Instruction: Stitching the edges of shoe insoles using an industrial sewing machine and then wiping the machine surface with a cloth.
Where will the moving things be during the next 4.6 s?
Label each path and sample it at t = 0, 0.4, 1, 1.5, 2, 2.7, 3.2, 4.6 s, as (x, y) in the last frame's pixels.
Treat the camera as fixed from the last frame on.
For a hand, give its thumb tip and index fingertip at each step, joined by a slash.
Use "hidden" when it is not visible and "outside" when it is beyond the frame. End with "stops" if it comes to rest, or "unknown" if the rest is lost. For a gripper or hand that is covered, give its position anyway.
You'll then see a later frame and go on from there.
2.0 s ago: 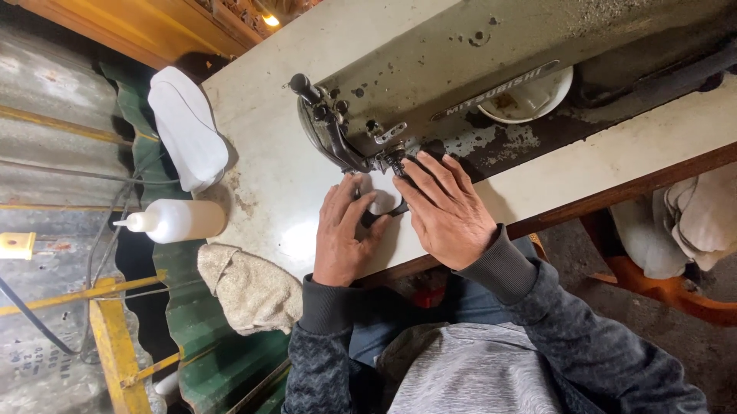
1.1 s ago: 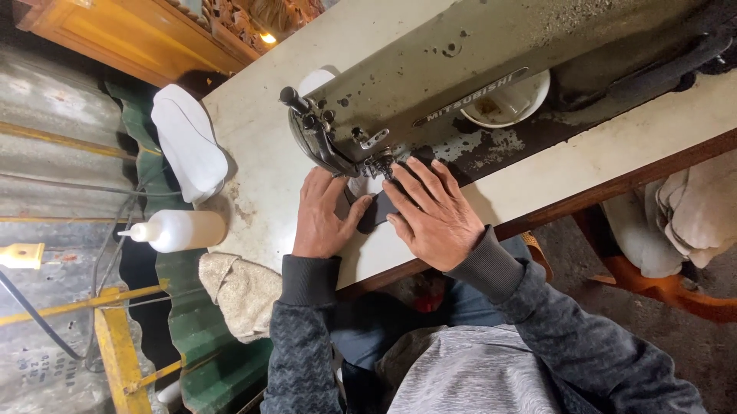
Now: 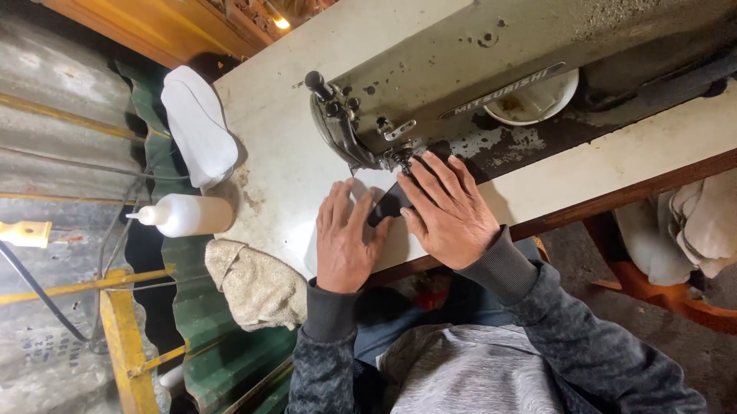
white shoe insole: (351, 207) (391, 222) (399, 217) (393, 212) (391, 200) (388, 192) (385, 189) (383, 186)
left hand: (394, 218)/(374, 193) (414, 248)/(400, 225) (440, 287)/(424, 255) (429, 273)/(415, 249) (423, 259)/(405, 235) (413, 251)/(391, 218) (403, 239)/(385, 212) (391, 208)/(366, 183)
right hand: (401, 210)/(400, 178) (415, 204)/(405, 179) (422, 204)/(405, 182) (426, 202)/(405, 181) (424, 199)/(405, 183) stops

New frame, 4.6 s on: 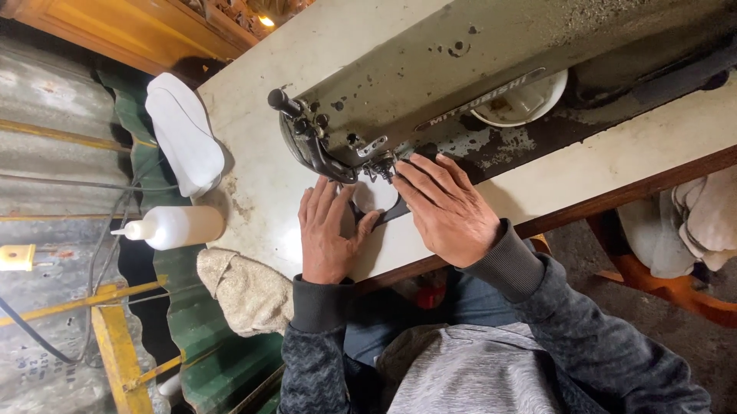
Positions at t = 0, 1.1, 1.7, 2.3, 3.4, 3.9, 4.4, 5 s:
white shoe insole: (371, 191) (361, 184) (314, 189) (375, 224) (378, 207) (375, 204) (373, 198) (377, 192)
left hand: (379, 214)/(353, 189) (374, 206)/(348, 180) (359, 201)/(346, 187) (393, 249)/(382, 225) (406, 292)/(388, 257) (302, 292)/(275, 277) (392, 262)/(374, 232) (399, 249)/(374, 213)
right hand: (409, 204)/(395, 183) (391, 212)/(392, 185) (393, 214)/(392, 185) (407, 209)/(395, 187) (414, 271)/(406, 242) (402, 277)/(399, 246) (394, 259)/(382, 235) (396, 248)/(383, 225)

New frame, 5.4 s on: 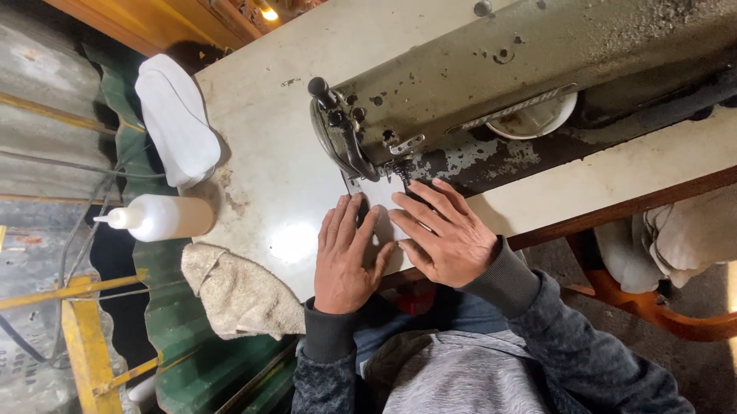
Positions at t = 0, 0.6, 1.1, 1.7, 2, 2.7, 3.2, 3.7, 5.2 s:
white shoe insole: (380, 191) (379, 193) (377, 191) (375, 187) (372, 183) (343, 81) (339, 72) (330, 66) (183, 105)
left hand: (397, 241)/(378, 207) (388, 234)/(370, 203) (382, 227)/(367, 194) (383, 213)/(362, 183) (379, 205)/(361, 178) (363, 193)/(357, 179) (356, 178)/(352, 159) (351, 171)/(344, 146) (219, 156)/(202, 137)
right hand: (400, 238)/(390, 212) (399, 238)/(396, 210) (394, 239)/(391, 203) (394, 240)/(394, 202) (395, 237)/(394, 197) (397, 236)/(392, 194) (398, 234)/(393, 192) (397, 234)/(395, 194) (402, 232)/(401, 194)

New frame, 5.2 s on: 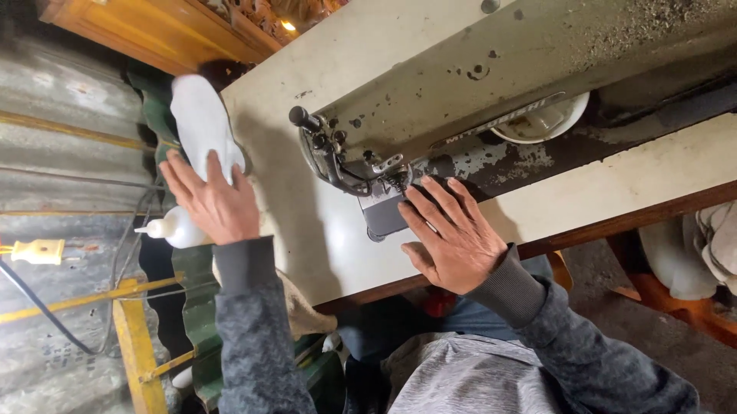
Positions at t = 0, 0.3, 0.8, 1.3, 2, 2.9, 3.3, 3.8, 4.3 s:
left hand: (238, 172)/(221, 157) (371, 201)/(367, 183) (379, 188)/(376, 181) (379, 186)/(375, 184) (378, 190)/(372, 189) (367, 201)/(363, 201) (354, 229)/(360, 231) (379, 302)/(372, 304) (390, 303)/(391, 293)

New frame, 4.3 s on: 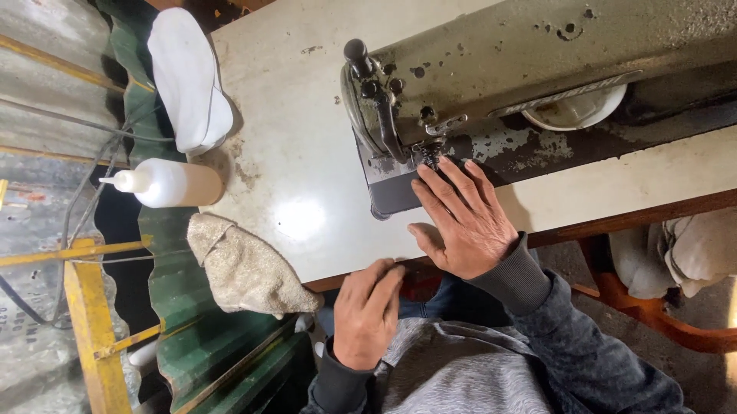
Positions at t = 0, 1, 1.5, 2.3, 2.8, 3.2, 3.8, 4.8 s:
left hand: (398, 281)/(400, 270) (386, 168)/(391, 172) (384, 170)/(390, 167) (378, 165)/(392, 158) (383, 170)/(389, 172) (387, 177)/(399, 179) (362, 202)/(383, 191) (399, 298)/(409, 286)

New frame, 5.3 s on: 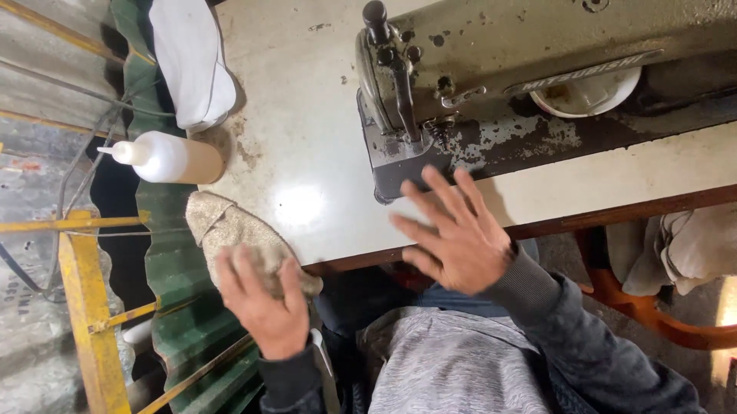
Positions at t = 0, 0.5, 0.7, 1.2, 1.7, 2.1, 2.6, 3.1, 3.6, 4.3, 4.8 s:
beige cloth: (242, 241) (284, 213) (318, 186) (365, 209) (370, 218) (375, 211) (371, 216) (307, 216) (288, 210) stops
left hand: (290, 258)/(249, 244) (323, 234)/(325, 201) (362, 189)/(361, 159) (429, 256)/(436, 229) (387, 163)/(378, 149) (384, 169)/(398, 154) (390, 169)/(406, 154) (307, 178)/(314, 153) (358, 152)/(357, 162) (394, 162)/(400, 163) (375, 152)/(374, 123)
right hand: (403, 255)/(391, 211) (444, 229)/(432, 209) (451, 227)/(441, 206) (471, 213)/(463, 192) (469, 209)/(461, 189) (468, 207)/(462, 186) (474, 190)/(466, 172) (475, 176)/(470, 154) (475, 174)/(472, 150) stops

